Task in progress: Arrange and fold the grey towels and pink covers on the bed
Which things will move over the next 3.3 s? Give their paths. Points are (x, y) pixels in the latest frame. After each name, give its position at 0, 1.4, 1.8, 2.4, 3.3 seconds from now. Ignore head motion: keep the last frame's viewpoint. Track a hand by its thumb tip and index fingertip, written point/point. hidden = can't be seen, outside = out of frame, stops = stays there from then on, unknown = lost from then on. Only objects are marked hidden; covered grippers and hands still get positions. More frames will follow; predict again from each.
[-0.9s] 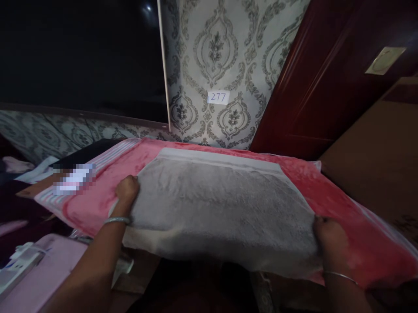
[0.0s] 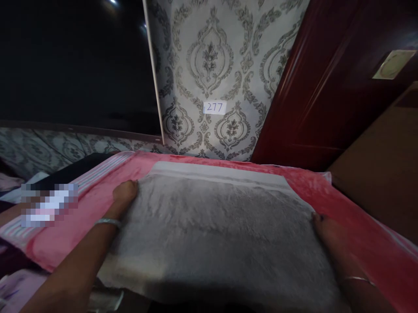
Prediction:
left hand: (136, 182)/(133, 188) (157, 163)/(154, 167) (156, 164)/(153, 167) (188, 166)/(188, 160) unknown
right hand: (314, 212)/(316, 219) (282, 177)/(288, 182) (284, 178)/(289, 183) (244, 170)/(244, 164) (259, 182)/(261, 179)

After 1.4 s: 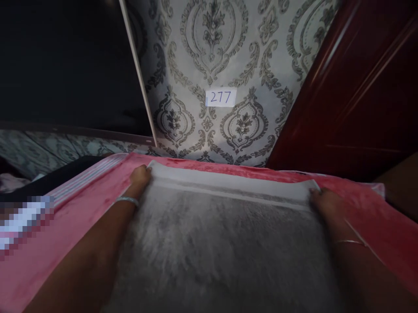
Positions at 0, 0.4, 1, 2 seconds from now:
left hand: (149, 169)/(147, 173) (148, 170)/(146, 173) (186, 174)/(186, 164) unknown
right hand: (312, 189)/(319, 195) (314, 190)/(320, 197) (259, 180)/(259, 170) (281, 198)/(282, 191)

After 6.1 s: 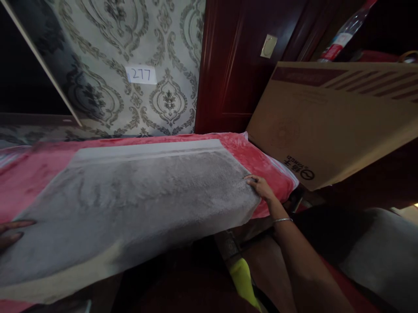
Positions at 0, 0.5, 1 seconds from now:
right hand: (246, 182)/(243, 181) (249, 181)/(246, 178) (250, 175)/(250, 176)

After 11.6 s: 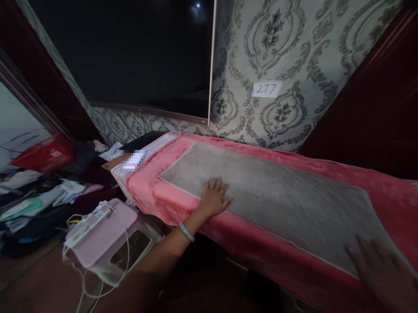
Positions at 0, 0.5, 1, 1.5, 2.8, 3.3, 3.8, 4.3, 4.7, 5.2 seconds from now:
left hand: (232, 201)/(228, 186) (195, 176)/(190, 166) (205, 169)/(200, 162) (268, 199)/(274, 189) (270, 200)/(274, 189) (202, 181)/(198, 170) (205, 171)/(207, 164) (209, 157)/(209, 151) (207, 149)/(204, 143) (208, 160)/(205, 154)

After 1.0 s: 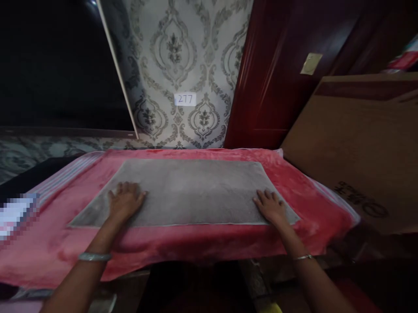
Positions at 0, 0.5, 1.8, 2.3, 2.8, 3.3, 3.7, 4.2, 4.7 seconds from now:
left hand: (145, 192)/(138, 185) (211, 198)/(214, 186) (212, 199)/(213, 187) (143, 207)/(137, 196) (143, 196)/(146, 185) (149, 176)/(149, 169) (145, 167)/(141, 162) (147, 180)/(144, 174) (148, 180)/(144, 174)
right hand: (254, 198)/(256, 190) (248, 190)/(247, 181) (224, 176)/(223, 170) (214, 181)/(214, 175) (159, 222)/(152, 210) unknown

